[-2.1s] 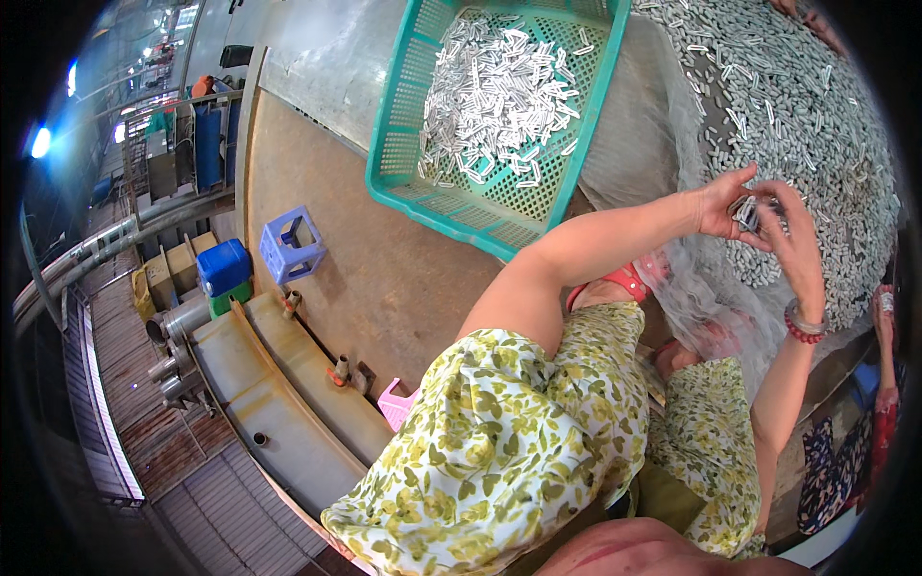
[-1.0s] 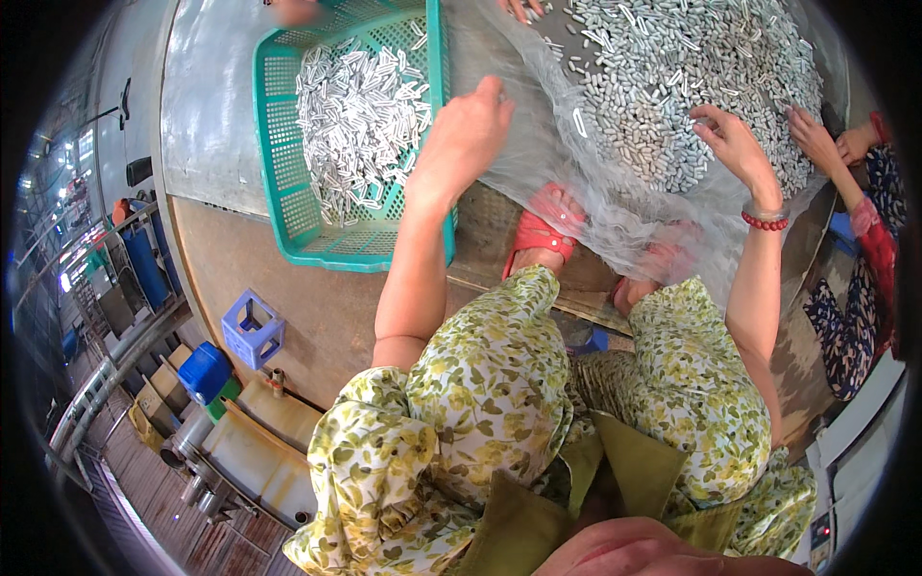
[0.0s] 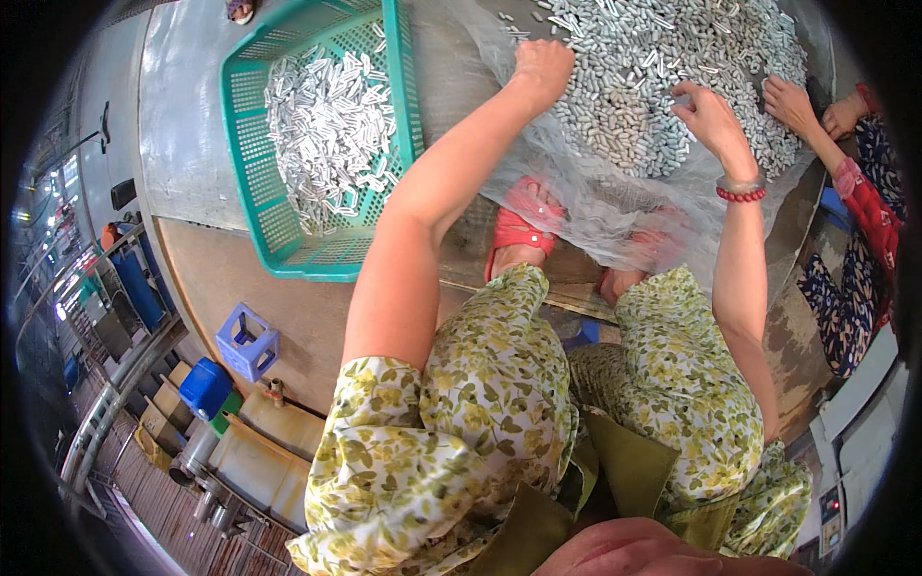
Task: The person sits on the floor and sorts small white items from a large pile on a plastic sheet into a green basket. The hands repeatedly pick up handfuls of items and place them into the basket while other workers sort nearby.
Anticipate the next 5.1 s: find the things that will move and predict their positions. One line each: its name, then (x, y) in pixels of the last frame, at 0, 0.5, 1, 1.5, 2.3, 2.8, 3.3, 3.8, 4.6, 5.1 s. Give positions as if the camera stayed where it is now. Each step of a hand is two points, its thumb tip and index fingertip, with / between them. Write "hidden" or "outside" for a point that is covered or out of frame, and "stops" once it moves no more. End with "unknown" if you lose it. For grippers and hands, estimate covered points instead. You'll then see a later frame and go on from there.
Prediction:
handful of small silver metal rods: hidden (604, 50) (608, 74) (589, 93) (587, 101) (585, 106) (594, 109) (582, 96) (555, 88) hidden
left hand: (556, 72)/(557, 69) (599, 55)/(593, 66) (613, 77)/(623, 80) (610, 66)/(611, 87) (592, 86)/(600, 103) (601, 87)/(611, 105) (603, 73)/(630, 103) (595, 75)/(596, 88) (564, 63)/(579, 72) (563, 75)/(542, 68)
right hand: (677, 104)/(674, 88) (656, 95)/(651, 84) (661, 93)/(650, 81) (659, 85)/(651, 67) (650, 98)/(643, 84) (653, 78)/(657, 64) (636, 88)/(635, 67) (712, 141)/(718, 134) (643, 73)/(642, 66) (638, 89)/(632, 84)

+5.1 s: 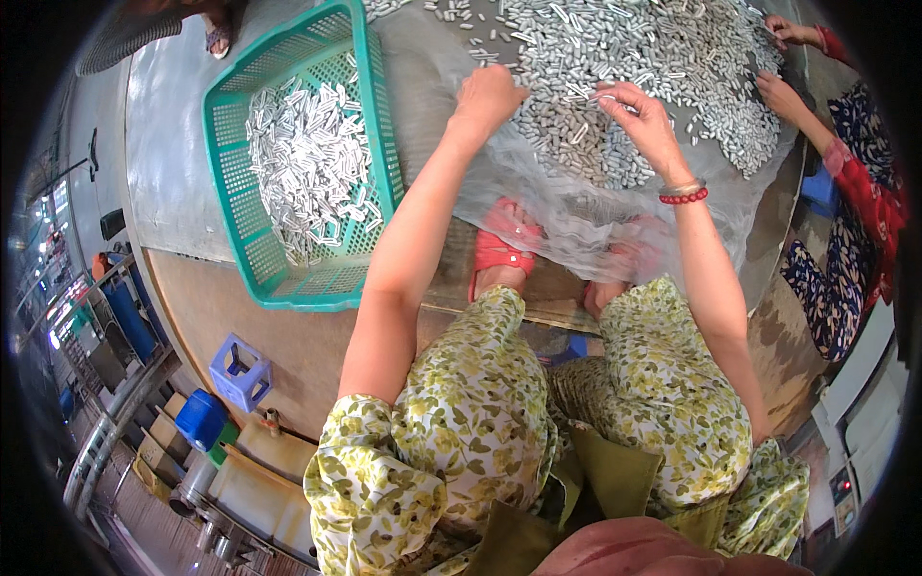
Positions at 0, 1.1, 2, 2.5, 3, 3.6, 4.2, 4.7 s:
handful of small silver metal rods: (622, 104) (623, 109) (611, 124) (632, 121) hidden hidden hidden hidden
left hand: (530, 94)/(508, 89) (563, 98)/(546, 92) (543, 124)/(534, 119) (604, 106)/(592, 96) (522, 115)/(519, 117) (527, 155)/(520, 169) (535, 125)/(533, 140) (551, 135)/(557, 144)
right hand: (604, 102)/(599, 96) (608, 113)/(625, 112) (600, 133)/(596, 123) (626, 130)/(626, 138) (605, 148)/(604, 147) (595, 145)/(604, 153) (610, 102)/(600, 103) (592, 107)/(593, 93)

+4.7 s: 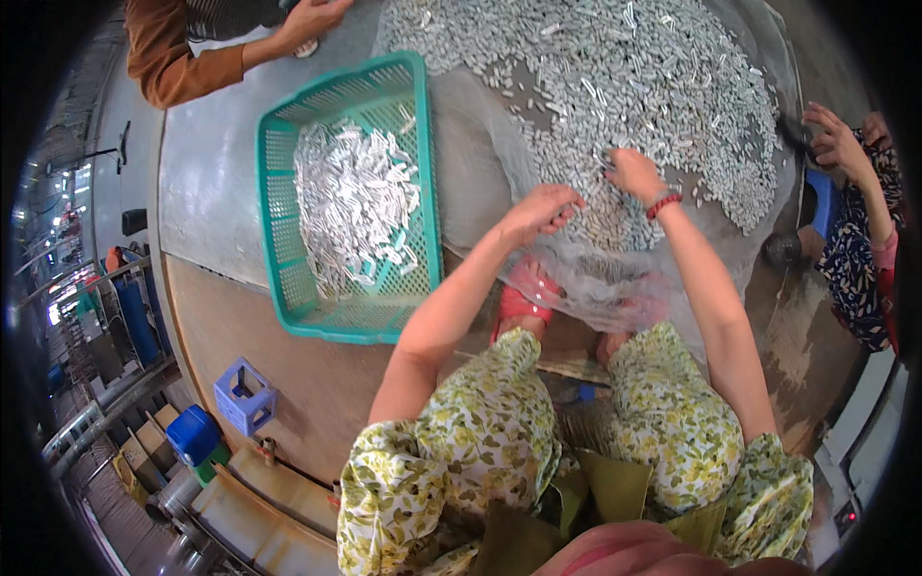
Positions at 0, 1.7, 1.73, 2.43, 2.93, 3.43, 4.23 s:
left hand: (576, 200)/(581, 208) (511, 272)/(505, 258) (515, 268)/(510, 254) (585, 171)/(588, 167) (592, 173)/(597, 160) (596, 196)/(581, 180) (613, 153)/(616, 152)
right hand: (610, 174)/(612, 161) (725, 325)/(741, 282) (733, 308)/(751, 262) (687, 187)/(676, 161) (645, 170)/(640, 159) (616, 159)/(610, 141) (664, 188)/(665, 177)

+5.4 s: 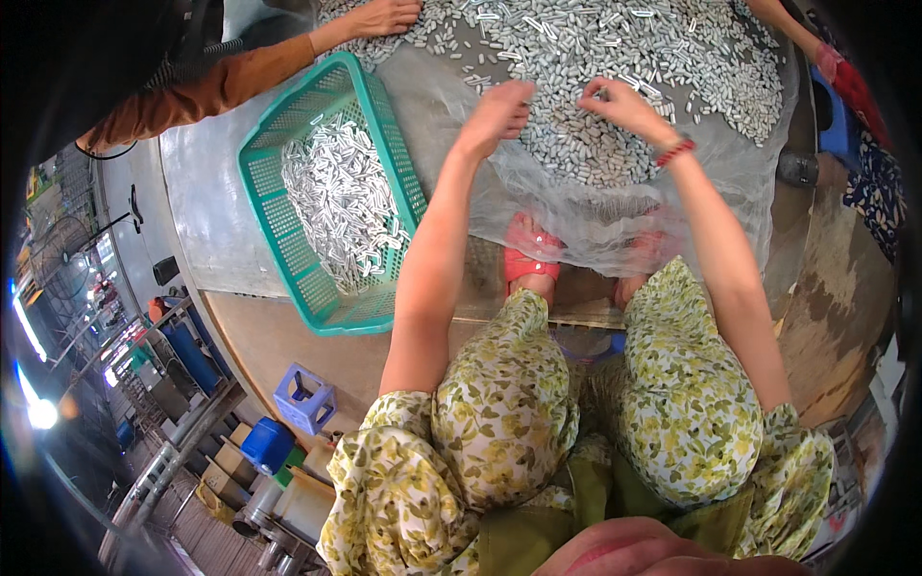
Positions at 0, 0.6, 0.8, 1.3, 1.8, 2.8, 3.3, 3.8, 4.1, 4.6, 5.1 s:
handful of small silver metal rods: hidden hidden hidden hidden (733, 105) (699, 126) (673, 102) (650, 83) (697, 97) hidden hidden
left hand: (528, 93)/(528, 111) (535, 83)/(535, 79) (545, 100)/(532, 95) (481, 66)/(501, 72) (533, 68)/(520, 61) (627, 105)/(631, 94) (587, 108)/(580, 100) (488, 61)/(496, 62) (492, 55)/(503, 52) (485, 74)/(491, 70) (547, 152)/(536, 149)
right hand: (587, 102)/(592, 98) (648, 87)/(638, 98) (596, 110)/(590, 102) (601, 118)/(608, 104) (730, 85)/(720, 91) (696, 115)/(693, 118) (657, 72)/(656, 76) (666, 83)/(664, 87) (682, 74)/(677, 85) (626, 103)/(627, 99) (609, 114)/(614, 112)

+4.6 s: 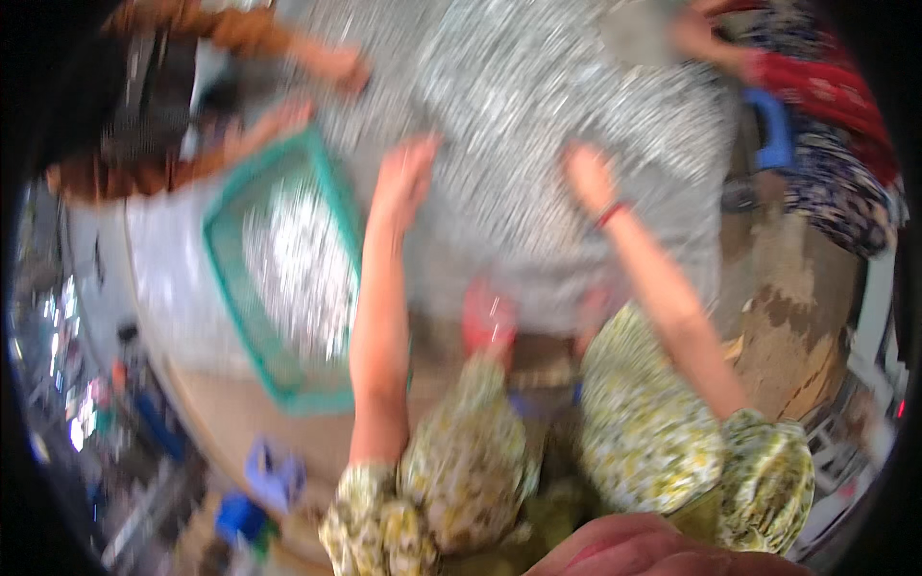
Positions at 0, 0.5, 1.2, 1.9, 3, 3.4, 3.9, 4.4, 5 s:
left hand: (434, 153)/(440, 149) (496, 222)/(485, 220) (493, 222)/(484, 220) (494, 221)/(484, 221) (493, 202)/(485, 203) (486, 179)/(480, 184) (460, 156)/(454, 155) (485, 160)/(473, 156) (481, 156)/(477, 167)
right hand: (568, 165)/(569, 160) (553, 177)/(557, 175) (553, 172)/(553, 173) (578, 152)/(575, 142) (548, 149)/(553, 143) (543, 151)/(549, 139) (571, 144)/(575, 141) (573, 129)/(567, 127) (531, 158)/(527, 139)

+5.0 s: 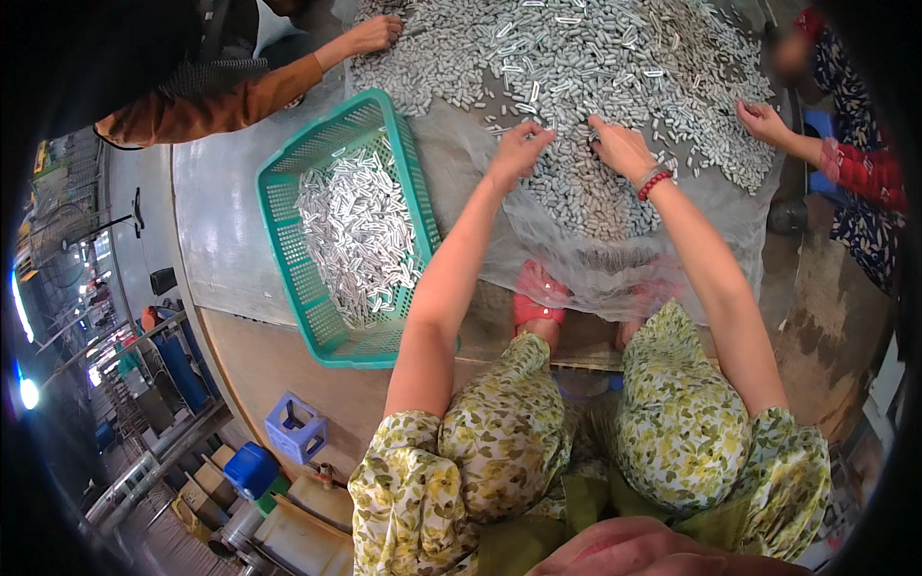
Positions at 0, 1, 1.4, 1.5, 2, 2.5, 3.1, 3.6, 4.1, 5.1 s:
handful of small silver metal rods: hidden hidden hidden hidden hidden (508, 119) (519, 123) (531, 126) hidden hidden
handful of small silver metal rods: hidden (656, 140) (680, 161) (675, 161) (647, 137) (682, 168) (677, 164) (673, 160) (629, 154) hidden
left hand: (551, 136)/(545, 146) (502, 135)/(490, 128) (504, 137)/(490, 132) (503, 138)/(490, 133) (509, 137)/(490, 130) (520, 127)/(517, 121) (502, 151)/(490, 140) (540, 101)/(551, 112) (589, 135)/(582, 133) (567, 146)/(558, 143)
right hand: (597, 145)/(595, 126) (622, 140)/(636, 150) (675, 132)/(669, 138) (662, 136)/(651, 137) (632, 138)/(629, 136) (684, 143)/(677, 147) (610, 168)/(622, 158) (671, 140)/(657, 142) (617, 157)/(619, 154) (590, 138)/(597, 130)

